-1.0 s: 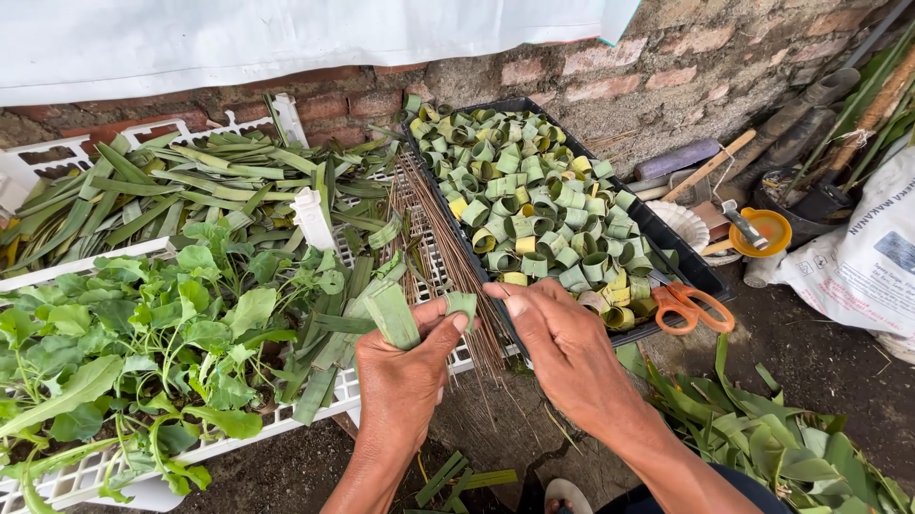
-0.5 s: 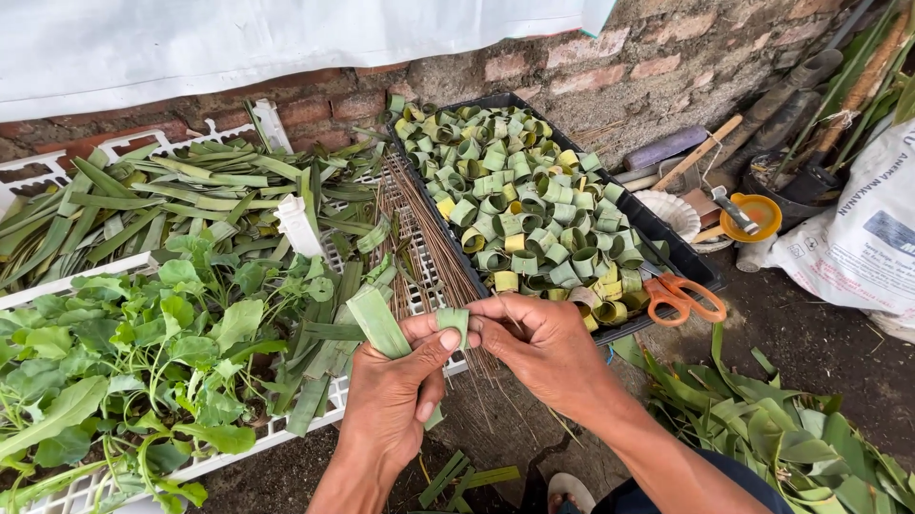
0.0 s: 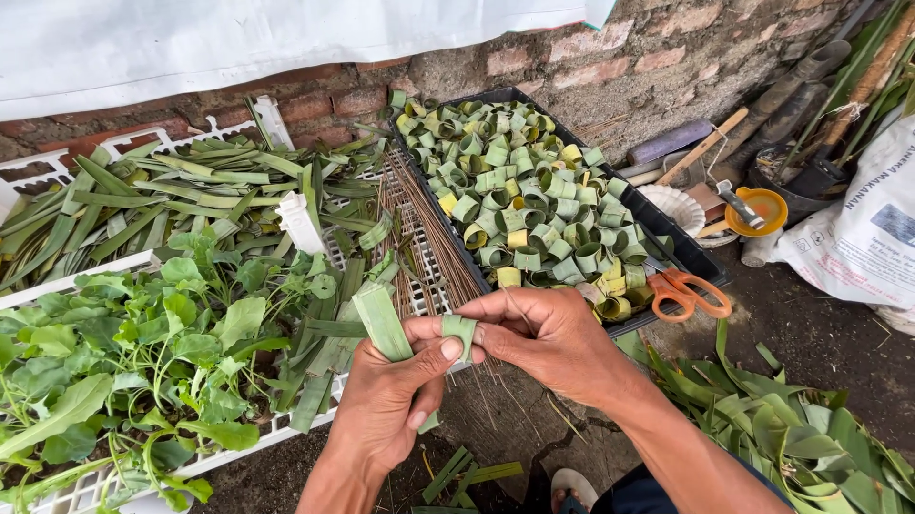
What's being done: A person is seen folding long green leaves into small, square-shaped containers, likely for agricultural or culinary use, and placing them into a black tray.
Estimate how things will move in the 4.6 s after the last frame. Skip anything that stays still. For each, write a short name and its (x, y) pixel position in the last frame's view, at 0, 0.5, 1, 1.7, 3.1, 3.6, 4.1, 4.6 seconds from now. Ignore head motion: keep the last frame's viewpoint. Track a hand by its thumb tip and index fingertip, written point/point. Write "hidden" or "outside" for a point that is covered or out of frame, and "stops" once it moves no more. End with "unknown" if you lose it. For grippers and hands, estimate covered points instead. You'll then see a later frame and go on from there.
bunch of flat green leaf strips: (383, 324) (398, 318) (398, 311) (402, 338) (427, 305) (443, 325) (432, 312) (420, 308)
curled green leaf strip: (457, 334) (495, 297) (507, 320) hidden hidden hidden hidden hidden
left hand: (457, 342)/(465, 333) (465, 320)/(476, 307) (468, 309)/(478, 306) (420, 338)/(434, 309) (480, 327)/(464, 287) (484, 338)/(504, 313) (507, 344)/(488, 333) (483, 332)/(482, 332)
right hand: (477, 334)/(456, 314) (499, 310)/(494, 343) (502, 350)/(489, 332) (533, 375)/(512, 360) (521, 341)/(508, 327) (511, 339)/(506, 328) (517, 334)/(510, 317) (518, 331)/(493, 294)

